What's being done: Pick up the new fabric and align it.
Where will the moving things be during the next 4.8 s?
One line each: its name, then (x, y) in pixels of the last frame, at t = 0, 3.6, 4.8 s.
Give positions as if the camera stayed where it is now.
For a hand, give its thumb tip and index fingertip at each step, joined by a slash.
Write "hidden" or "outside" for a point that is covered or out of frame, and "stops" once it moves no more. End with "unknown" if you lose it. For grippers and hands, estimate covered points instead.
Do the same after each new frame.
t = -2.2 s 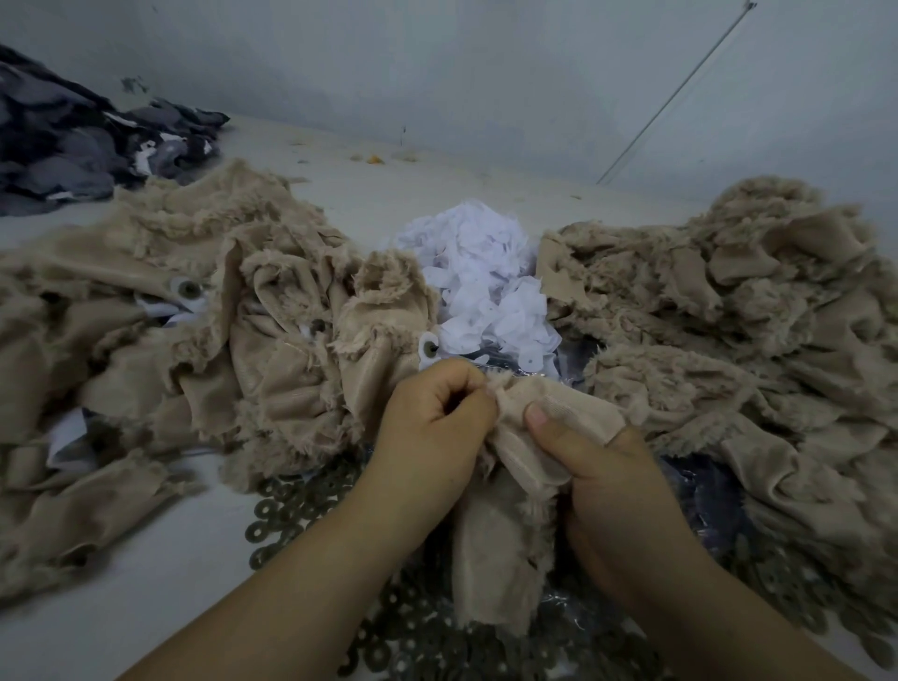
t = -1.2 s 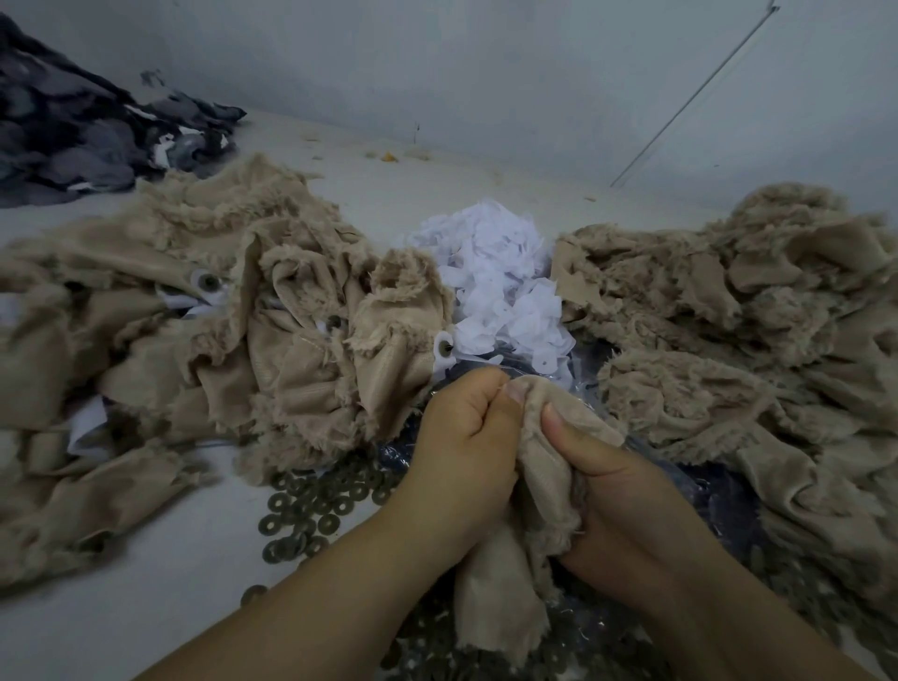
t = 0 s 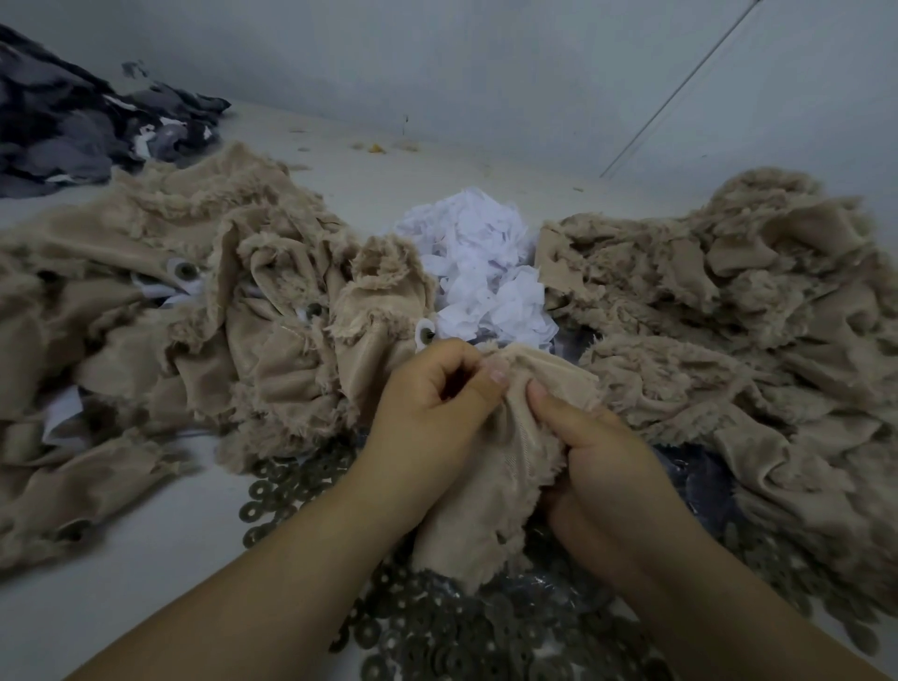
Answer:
tan plush fabric piece: (500, 463) (517, 480) (520, 482)
folded furry tan fabric bundle: (662, 386) (646, 371) (580, 312)
clear plastic bag: (688, 491) (688, 491) (630, 496)
left hand: (503, 355)/(493, 391) (521, 386)/(512, 414) (528, 391)/(516, 418)
right hand: (527, 378)/(492, 370) (658, 425)/(659, 436) (640, 421)/(637, 432)

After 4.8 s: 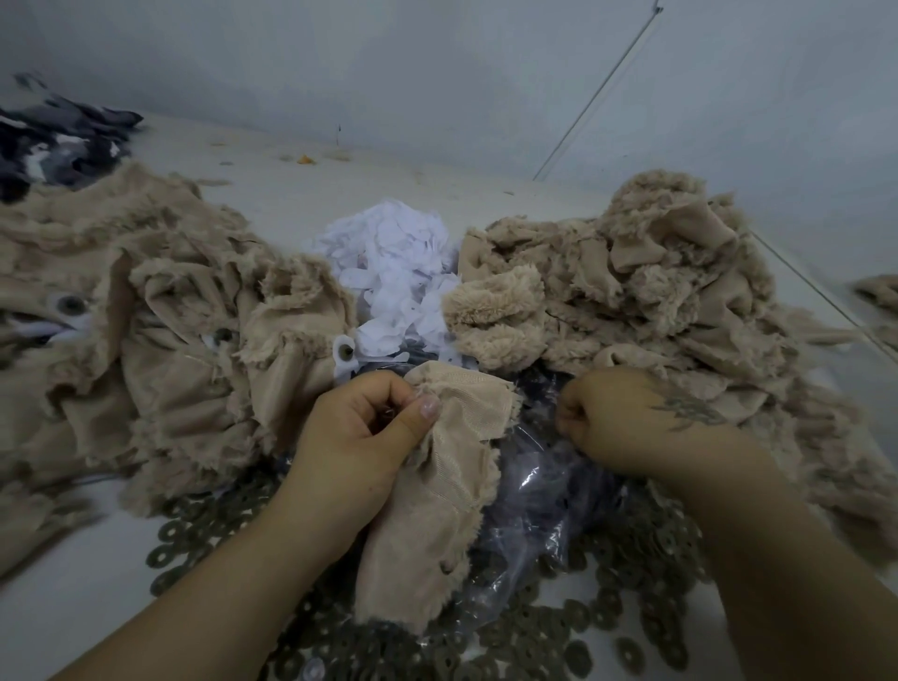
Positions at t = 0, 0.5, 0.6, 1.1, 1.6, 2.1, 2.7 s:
tan plush fabric piece: (435, 491) (437, 492) (435, 493) (436, 487) (420, 463) (434, 474) (433, 475)
clear plastic bag: (540, 491) (545, 495) (546, 496) (546, 494) (498, 528) stops
left hand: (437, 400)/(430, 428) (441, 404)/(431, 431) (439, 404)/(432, 429) (434, 398)/(426, 430) (408, 367)/(406, 395) (427, 387)/(418, 411) (424, 387)/(415, 407)
right hand: (560, 416)/(559, 426) (568, 456)/(571, 445) (569, 450)/(575, 446) (562, 433)/(564, 435) (484, 423)/(487, 426) (443, 416)/(429, 378) (452, 412)/(429, 390)

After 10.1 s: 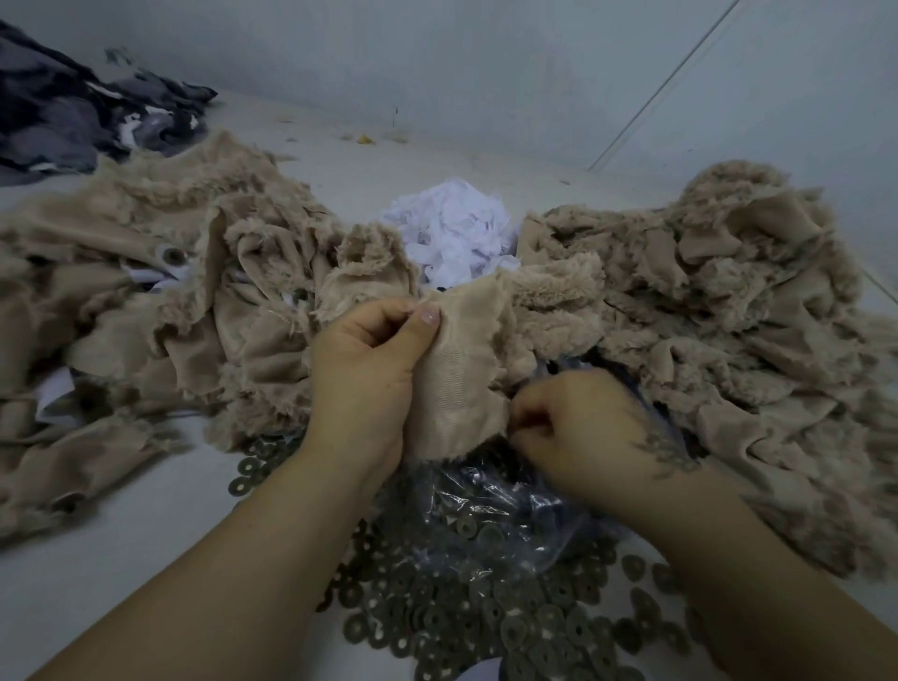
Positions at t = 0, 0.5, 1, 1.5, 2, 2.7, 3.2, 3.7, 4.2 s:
tan plush fabric piece: (457, 369) (462, 381) (463, 380) (490, 402) (503, 412) (508, 417) (513, 419) (525, 424) (497, 433)
left hand: (436, 308)/(445, 313) (447, 320)/(453, 325) (452, 321)/(456, 326) (487, 341)/(488, 330) (505, 357)/(502, 346) (506, 368)/(502, 361) (495, 375)/(490, 375) (496, 377)/(512, 365) (430, 321)/(434, 315)
right hand: (511, 431)/(518, 445) (452, 493)/(453, 468) (506, 384)/(505, 397) (495, 376)/(494, 341) (510, 362)/(499, 345) (519, 361)/(507, 362) (510, 359)/(565, 293) (512, 364)/(532, 306) (502, 383)/(510, 329)

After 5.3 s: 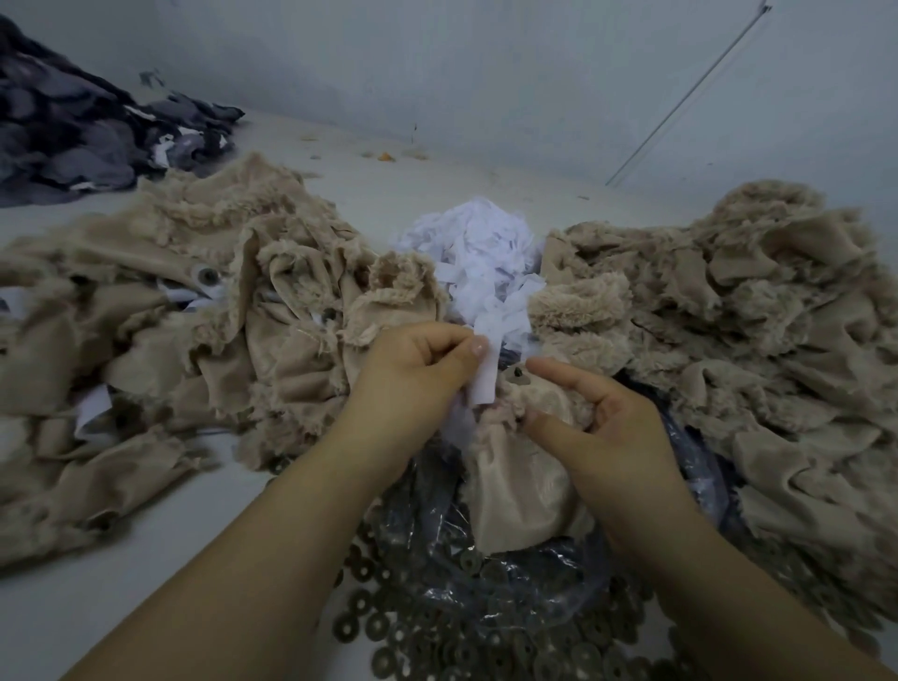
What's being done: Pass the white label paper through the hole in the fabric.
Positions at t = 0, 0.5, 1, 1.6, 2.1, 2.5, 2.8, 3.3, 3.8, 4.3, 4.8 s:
tan plush fabric piece: (519, 463) (521, 476) (515, 479) (527, 469) (528, 470) (517, 473) (519, 472) (523, 471) (527, 471) (526, 471) (517, 487)
white label strip: (485, 368) (496, 377) (505, 402) (517, 410) (521, 400) (496, 396) (499, 354) (522, 408) (517, 408) (507, 394) (604, 288)
white triangular label piece: (457, 421) (458, 432) (470, 434) (438, 457) (431, 648) stops
left hand: (478, 342)/(492, 351) (482, 351)/(507, 361) (502, 407)/(509, 376) (498, 438)/(494, 429) (526, 443)/(515, 433) (490, 380)/(490, 393) (484, 357)/(486, 337) (500, 395)/(515, 382) (480, 393)/(481, 386) (486, 367)/(514, 371) (565, 293)/(577, 299)
right hand: (522, 414)/(526, 365) (510, 416)/(518, 374) (514, 417)/(528, 337) (536, 402)/(535, 378) (534, 403)/(530, 375) (531, 412)/(523, 372) (529, 411)/(532, 365) (522, 397)/(526, 375) (523, 406)/(520, 391) (531, 403)/(537, 371) (517, 415)/(510, 396)

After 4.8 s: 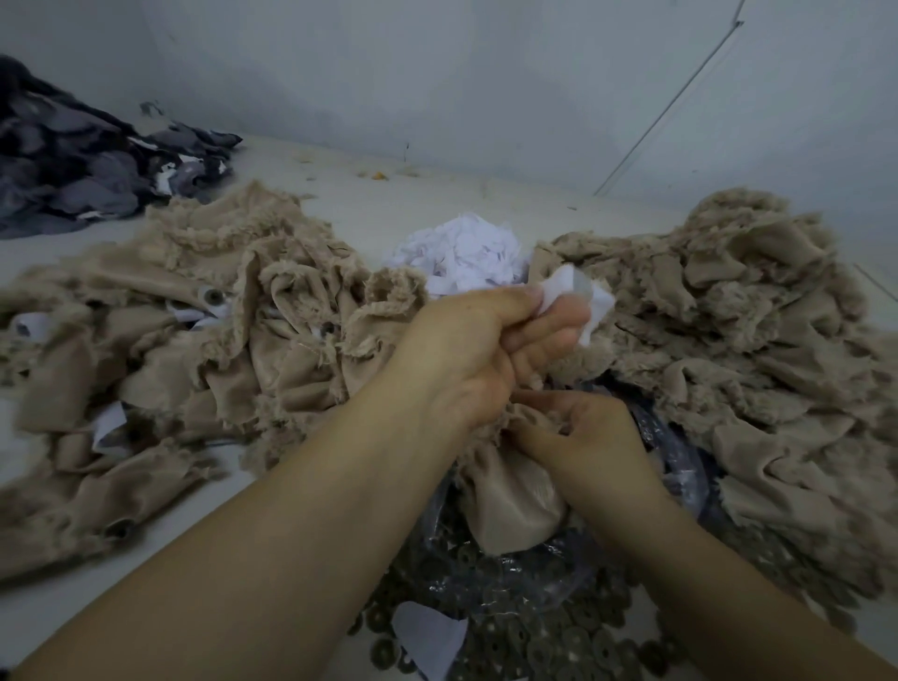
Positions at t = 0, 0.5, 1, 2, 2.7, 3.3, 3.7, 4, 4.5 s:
tan plush fabric piece: (508, 484) (516, 480) (518, 474) (513, 472) (513, 473) (510, 457) (511, 458) (509, 461) (508, 482)
white label strip: (578, 295) (547, 399) (531, 400) (538, 398) (537, 404) (542, 400) (540, 403) stops
left hand: (543, 301)/(554, 306) (521, 406)/(518, 417) (506, 403)/(504, 417) (501, 406)/(502, 422) (490, 409)/(486, 426) (398, 503)/(390, 489) (348, 501)/(368, 492) (346, 495)/(349, 496) (499, 429)/(502, 424)
right hand: (506, 417)/(499, 398) (512, 416)/(507, 406) (507, 408)/(507, 393) (511, 403)/(500, 402) (507, 413)/(506, 389) (517, 405)/(516, 389) (515, 409)/(514, 394) (514, 412)/(510, 399) (503, 415)/(508, 392)

